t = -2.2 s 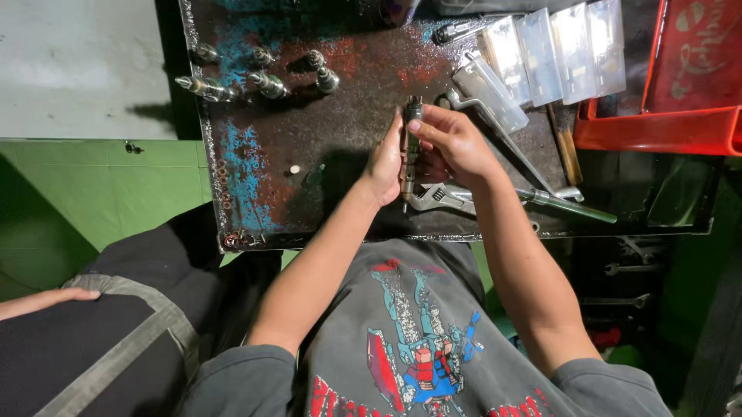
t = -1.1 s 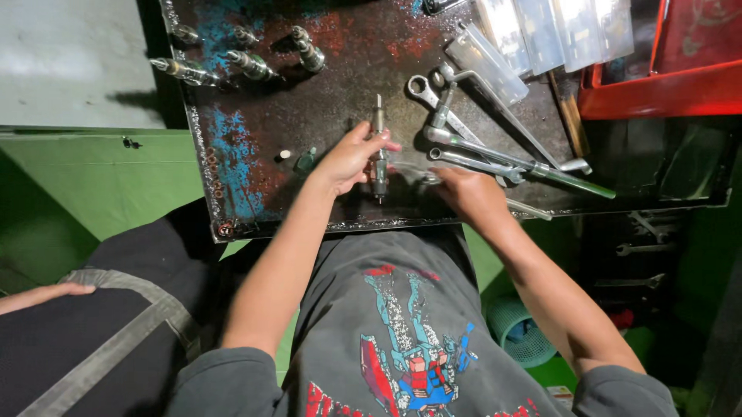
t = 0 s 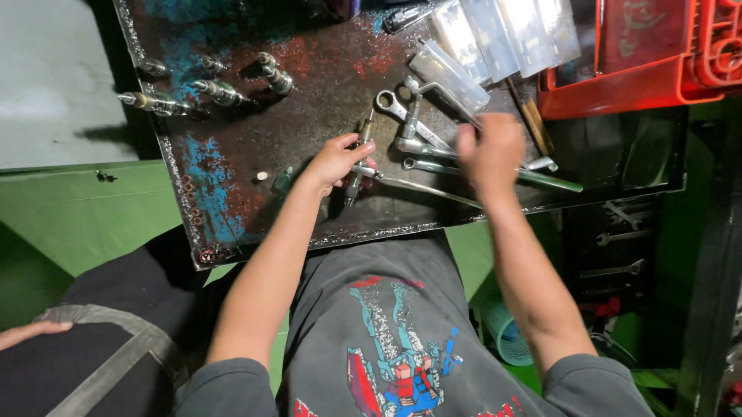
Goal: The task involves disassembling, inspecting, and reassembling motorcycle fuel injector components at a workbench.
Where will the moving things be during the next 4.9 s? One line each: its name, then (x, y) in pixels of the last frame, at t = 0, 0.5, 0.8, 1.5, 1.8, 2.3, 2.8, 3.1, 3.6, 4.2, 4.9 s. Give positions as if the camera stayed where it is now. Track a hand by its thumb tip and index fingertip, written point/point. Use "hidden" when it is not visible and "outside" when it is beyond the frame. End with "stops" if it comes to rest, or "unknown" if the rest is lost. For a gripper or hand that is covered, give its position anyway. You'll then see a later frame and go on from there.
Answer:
assembled fuel injector with dark end: (361, 160) (360, 158) (361, 156) (364, 150) (365, 147) (367, 151) (360, 158) (375, 143) (379, 142) (386, 140) (374, 130)
adjustable wrench: (417, 186) (417, 186) (417, 186) (417, 186) (417, 186) (417, 186) (417, 186) (417, 186) (435, 191) (452, 198) (452, 198)
long offset ring wrench: (468, 116) (479, 179) (452, 207) (453, 202) (460, 203) (460, 202) (492, 184) (492, 137) stops
left hand: (373, 142)/(361, 136) (373, 145)/(360, 136) (376, 143)/(360, 136) (378, 150)/(362, 140) (376, 148)/(369, 148) (376, 152)/(369, 151) (375, 163)/(369, 154) (393, 158)/(379, 146) (380, 147)/(392, 155) (388, 166)/(394, 131) (379, 152)/(357, 117)
right hand: (465, 127)/(476, 120) (496, 192)/(493, 191) (445, 224)/(447, 211) (442, 213)/(458, 206) (448, 205)/(474, 215) (450, 205)/(475, 218) (507, 200)/(513, 199) (511, 155)/(516, 146) (420, 172)/(416, 169) (385, 188)/(382, 168) (368, 166)/(377, 160)

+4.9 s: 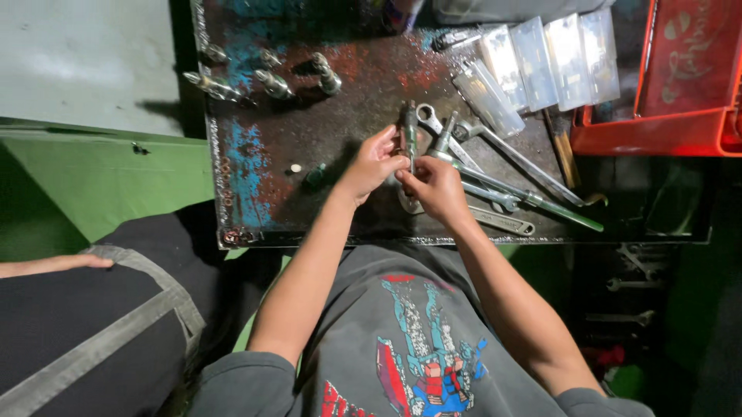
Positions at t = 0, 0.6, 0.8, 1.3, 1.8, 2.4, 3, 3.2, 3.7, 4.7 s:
assembled fuel injector with dark end: (410, 141) (396, 102) (403, 103) (409, 97) (402, 102) (407, 105) (407, 98) (403, 96) (397, 101) (390, 107)
slim silver injector body: (329, 80) (329, 80) (329, 80) (338, 123) (318, 142) (334, 126) (338, 114) stops
short dark injector head: (319, 61) (319, 61) (319, 61) (319, 61) (324, 70) (358, 132) stops
left hand: (411, 163)/(394, 127) (337, 122)/(347, 126) (312, 83)/(345, 100) (351, 107)/(349, 114) (337, 139)/(334, 147) (344, 140)/(334, 134) (354, 139)/(350, 126) (356, 139)/(353, 126) (360, 137)/(357, 127) (355, 130)/(351, 123)
right hand: (399, 174)/(408, 170) (385, 123)/(407, 119) (393, 130)/(412, 113) (384, 125)/(385, 109) (323, 84)/(319, 63) (380, 154)/(385, 128) (363, 135)/(364, 129) (361, 134)/(365, 131) (379, 135)/(378, 131) (364, 127)/(361, 123)

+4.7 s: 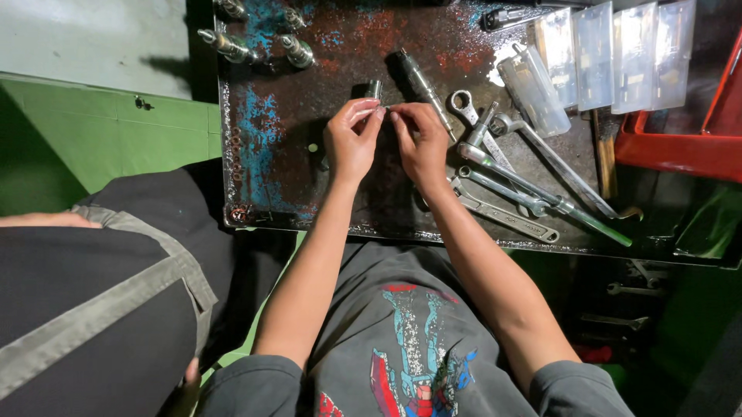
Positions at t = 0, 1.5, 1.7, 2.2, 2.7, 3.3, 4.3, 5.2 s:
left hand: (383, 113)/(379, 105) (382, 109)/(376, 102) (380, 109)/(374, 101) (380, 108)/(373, 102) (386, 144)/(389, 135) (384, 118)/(387, 110) (388, 114)/(391, 111) (381, 118)/(384, 106)
right hand: (394, 112)/(392, 107) (387, 117)/(388, 107) (386, 117)/(387, 107) (393, 116)/(396, 106) (400, 121)/(403, 113) (401, 133)/(402, 127) stops

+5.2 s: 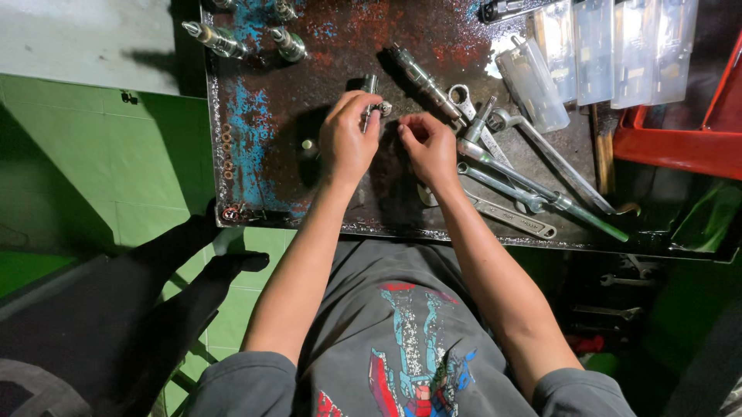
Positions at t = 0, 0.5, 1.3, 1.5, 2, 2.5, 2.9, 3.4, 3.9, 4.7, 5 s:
slim silver injector body: (369, 89) (352, 101) (352, 102) (352, 104) stops
small green translucent vial: (325, 154) (325, 154) (325, 154) (325, 154) (325, 154) (325, 154) (325, 154) (325, 157) (337, 166) (461, 171) (508, 183)
left hand: (377, 113)/(380, 101) (359, 119)/(346, 95) (362, 121)/(343, 99) (365, 123)/(344, 99) (364, 124)/(345, 100) (342, 126)/(334, 104) (327, 156)/(319, 141) (335, 159)/(328, 155) (357, 161)/(352, 157) (368, 110)/(445, 94) (412, 81)/(526, 78)
right hand: (399, 128)/(400, 121) (412, 131)/(409, 117) (385, 157)/(388, 141) (392, 137)/(394, 126) (390, 114)/(390, 105) (386, 116)/(387, 99) (387, 168)/(395, 157) (372, 182)/(377, 173) (366, 175)/(364, 157) (464, 183)/(483, 149) (501, 194)/(518, 184)

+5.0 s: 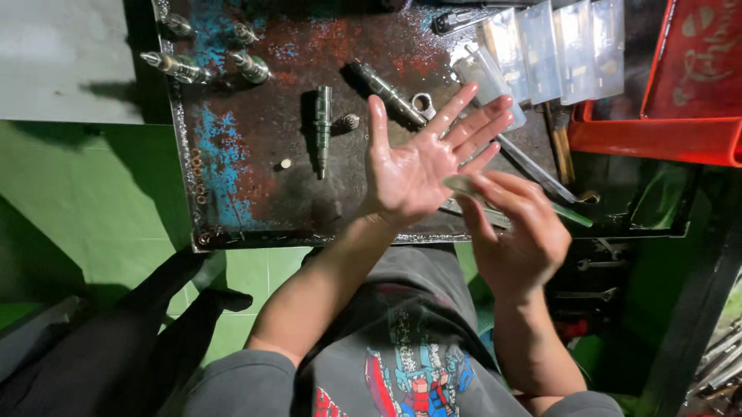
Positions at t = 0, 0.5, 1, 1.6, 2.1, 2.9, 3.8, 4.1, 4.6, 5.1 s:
short dark injector head: (349, 122) (349, 122) (349, 122) (349, 122) (349, 122) (349, 122) (349, 122) (354, 124) (378, 140) (430, 195)
small green translucent vial: (463, 185) (468, 181) (476, 170) (263, 178) (286, 174) hidden hidden hidden hidden (258, 201)
left hand: (370, 96)/(475, 85) (380, 93)/(491, 79) (369, 98)/(468, 88) (269, 182)/(267, 169) (287, 177)/(282, 161) (303, 173)/(304, 162) (169, 207)/(214, 159) (193, 188)/(246, 145) (219, 164)/(281, 117) (289, 125)/(413, 58)
right hand: (462, 195)/(476, 185) (468, 195)/(556, 171) (490, 177)/(507, 161) (298, 167)/(294, 161) (274, 184)/(259, 172) (291, 179)/(300, 166) (368, 141)/(370, 124) (352, 132)/(358, 114) (369, 152)/(379, 130) (423, 203)/(435, 183)

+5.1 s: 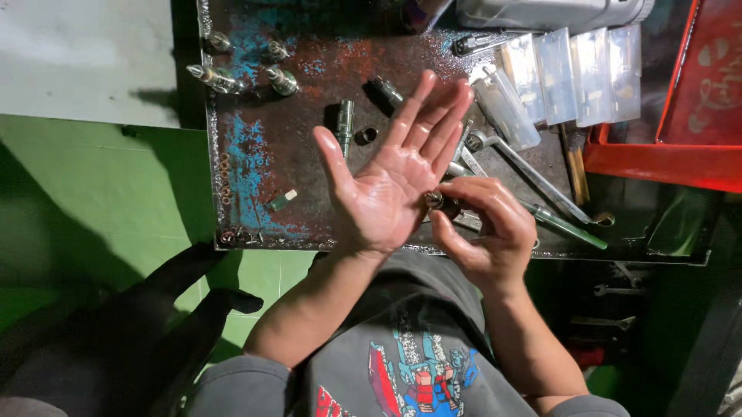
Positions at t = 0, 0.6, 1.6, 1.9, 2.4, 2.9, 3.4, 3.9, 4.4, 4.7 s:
short dark injector head: (441, 203) (448, 202) (443, 201) (442, 198) (462, 186) (466, 191) stops
left hand: (314, 132)/(430, 76) (336, 153)/(454, 81) (353, 167)/(465, 87) (342, 169)/(457, 85) (438, 181)/(443, 158) (446, 184)/(445, 173) (443, 185)/(442, 175) stops
right hand: (434, 209)/(446, 191) (433, 205)/(449, 191) (430, 202)/(445, 192) (425, 203)/(445, 187) (456, 202)/(481, 180) (446, 211)/(473, 186) stops

